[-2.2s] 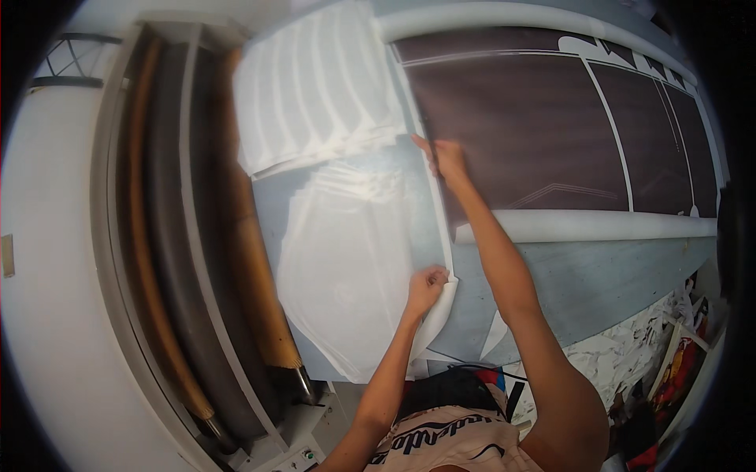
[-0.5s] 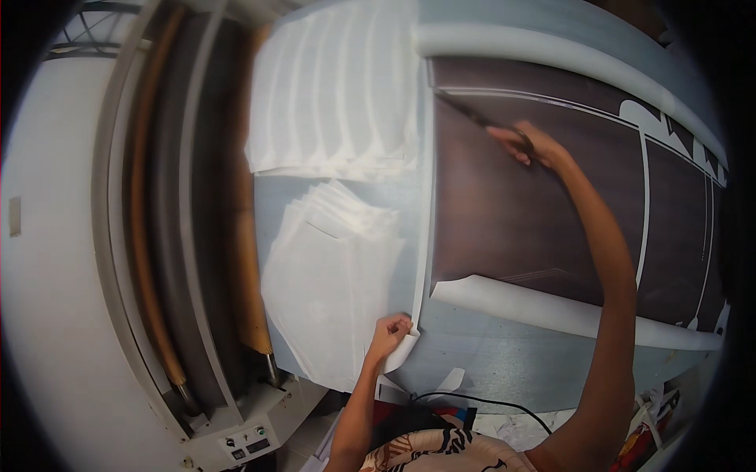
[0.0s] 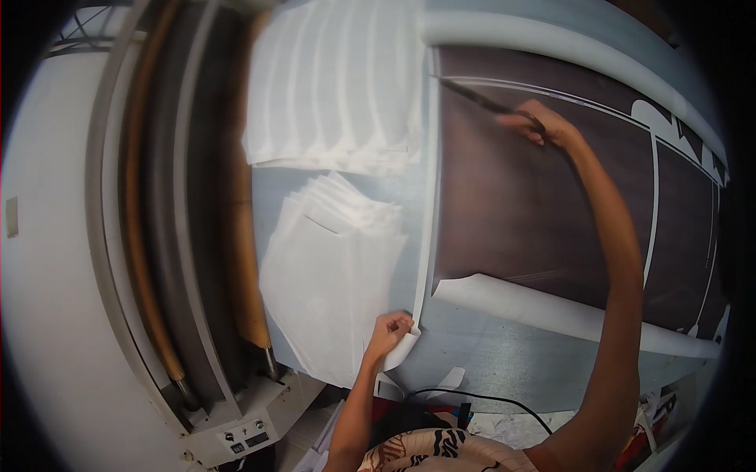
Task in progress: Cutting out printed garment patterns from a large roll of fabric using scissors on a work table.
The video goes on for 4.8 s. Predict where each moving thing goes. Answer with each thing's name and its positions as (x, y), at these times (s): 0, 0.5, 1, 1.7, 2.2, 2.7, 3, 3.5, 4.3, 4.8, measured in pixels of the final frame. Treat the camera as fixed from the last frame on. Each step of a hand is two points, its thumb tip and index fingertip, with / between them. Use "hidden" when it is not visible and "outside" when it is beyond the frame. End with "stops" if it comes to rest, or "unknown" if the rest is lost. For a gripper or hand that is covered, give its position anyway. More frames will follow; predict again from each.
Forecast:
large black scissors: (496, 109) (542, 293) (546, 456) (578, 448) (571, 445) (574, 426) (580, 419) (594, 400) (602, 383) (609, 375)
large maroon printed pattern sheet: (659, 206) (659, 206) (647, 208) (639, 267) (628, 260) (627, 273) (629, 278) (634, 273) (641, 265) (645, 260)
long white offcut strip: (419, 301) (411, 314) (408, 373) stops
left hand: (412, 322)/(412, 326) (403, 326)/(404, 322) (566, 314)/(556, 296) (572, 417)/(562, 409) (570, 395)/(566, 402) (578, 399)/(573, 403) (573, 398)/(567, 404) (565, 401)/(558, 408) (553, 404)/(551, 407) (552, 403)/(546, 412)
right hand: (499, 119)/(529, 131) (525, 325)/(539, 333) (520, 471)/outside (570, 461)/(567, 468) (563, 456)/(560, 460) (565, 438)/(562, 442) (573, 431)/(569, 436) (580, 416)/(575, 418) (591, 392)/(582, 399) (603, 382)/(592, 390)

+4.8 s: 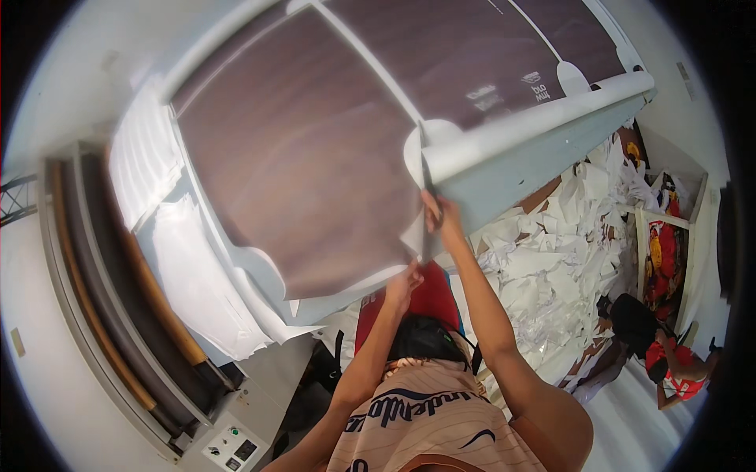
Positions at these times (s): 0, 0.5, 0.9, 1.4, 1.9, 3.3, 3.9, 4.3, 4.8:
large black scissors: (428, 181) (430, 177) (495, 249) (455, 147) (457, 159) (403, 103) (384, 80) (373, 70) (355, 46)
left hand: (412, 259)/(414, 272) (414, 257)/(415, 271) (410, 253)/(415, 263) (413, 152)/(400, 150) (417, 144)/(413, 140) (417, 147)/(412, 145) stops
right hand: (423, 193)/(428, 211) (426, 191)/(431, 210) (494, 292)/(503, 294) (455, 167)/(471, 174) (464, 177)/(479, 188) (407, 124)/(423, 136) (384, 98)/(405, 109) (372, 88)/(389, 95) (351, 58)/(370, 70)

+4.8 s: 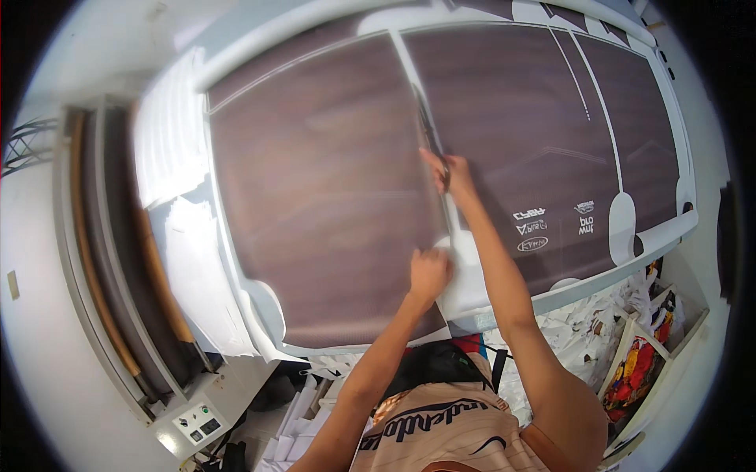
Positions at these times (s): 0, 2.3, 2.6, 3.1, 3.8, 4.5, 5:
large black scissors: (432, 137) (437, 15) (436, 13) (420, 11) (400, 14) (372, 21) (320, 36)
left hand: (448, 263)/(444, 262) (423, 44)/(413, 34) (423, 45)/(414, 37) (426, 47)/(415, 37) (441, 44)/(430, 33) (459, 44)/(447, 33) (453, 44)/(440, 33)
right hand: (423, 153)/(438, 172) (452, 18)/(472, 22) (456, 16)/(468, 15) (432, 13)/(444, 12) (407, 18)/(425, 15) (383, 26)/(401, 20) (329, 38)/(353, 27)

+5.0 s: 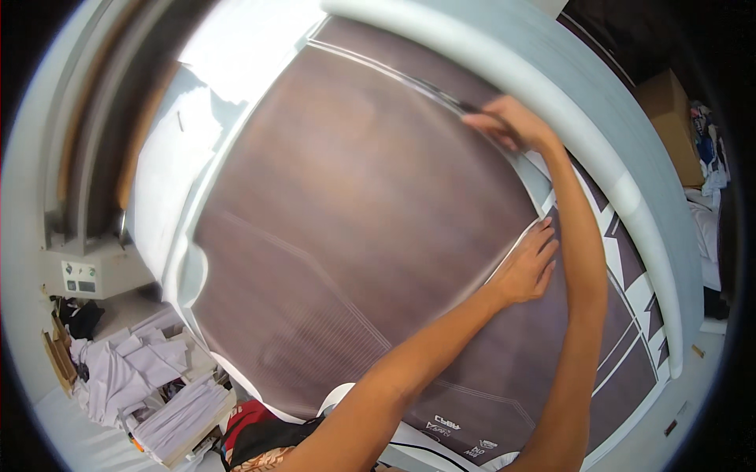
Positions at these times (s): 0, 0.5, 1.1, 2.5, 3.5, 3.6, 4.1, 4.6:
large black scissors: (458, 104) (392, 69) (351, 48) outside outside outside outside outside
maroon garment pattern panel: (360, 224) (360, 224) (360, 224) (304, 245) (243, 290) (234, 302) (253, 463) (575, 461)
left hand: (551, 267)/(557, 245) (544, 270)/(549, 241) (540, 252)/(546, 231) (267, 408)/(274, 383) (169, 425)/(168, 421) (151, 433)/(150, 427) unknown
right hand: (464, 118)/(500, 136) (393, 83)/(430, 93) (347, 62)/(380, 67) outside outside outside outside outside

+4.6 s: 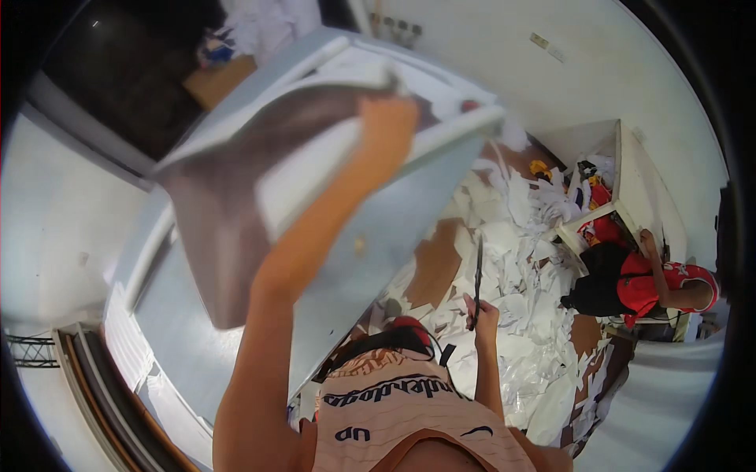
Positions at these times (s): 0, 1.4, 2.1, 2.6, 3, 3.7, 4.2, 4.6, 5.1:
large black scissors: (478, 286) (415, 286) (331, 304) (343, 370) (337, 392) (312, 382) (294, 366) (289, 363) (265, 338)
large maroon printed pattern sheet: (354, 73) (255, 174) (259, 243) (263, 264) (273, 272) (283, 267) (279, 261) (276, 260) (274, 251)
maroon garment pattern panel: (260, 177) (397, 141) (397, 141) (397, 141) (397, 141) (397, 141) hidden hidden hidden
left hand: (397, 117)/(397, 110) (273, 192)/(259, 190) (261, 288)/(252, 286) (299, 373)/(301, 382) (299, 372)/(304, 379) (300, 368)/(303, 376) (299, 368)/(301, 375) (296, 368)/(299, 376) (291, 370)/(296, 373)
right hand: (465, 298)/(471, 314) (402, 311)/(407, 321) (329, 325)/(338, 330) (344, 383)/(357, 383) (342, 400)/(352, 406) (311, 397)/(322, 400) (297, 379)/(306, 383) (292, 376)/(303, 379) (274, 349)/(285, 351)

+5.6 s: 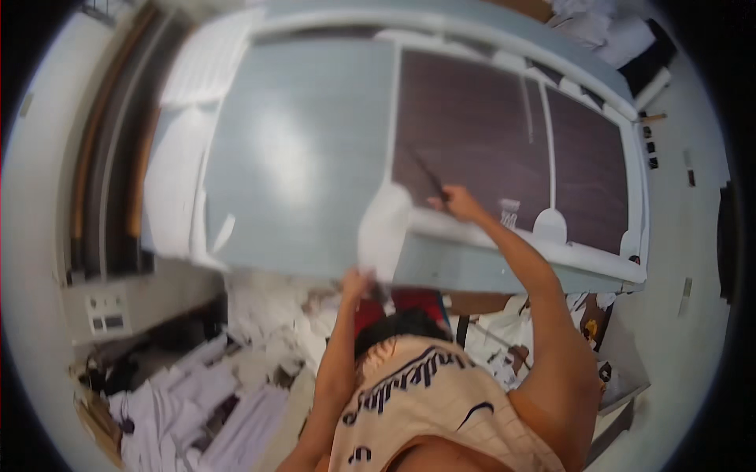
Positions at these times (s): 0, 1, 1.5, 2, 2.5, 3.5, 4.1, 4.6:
large black scissors: (430, 177) (411, 282) (452, 309) (474, 380) (445, 418) (430, 311) (497, 198) (471, 220)
large maroon printed pattern sheet: (475, 136) (486, 149) (486, 149) (486, 149) (486, 149) (486, 149) (489, 140) (489, 152)
left hand: (372, 270)/(367, 274) (375, 310)/(365, 311) (399, 328)/(393, 324) (472, 377)/(472, 370) (430, 410)/(436, 406) (361, 341)/(370, 336) (407, 258)/(396, 253) (402, 237)/(378, 239)
right hand: (432, 202)/(438, 203) (413, 317)/(420, 305) (436, 347)/(448, 339) (444, 397)/(452, 396) (422, 407)/(426, 408) (423, 349)/(432, 346) (482, 222)/(495, 233) (467, 239)/(477, 243)

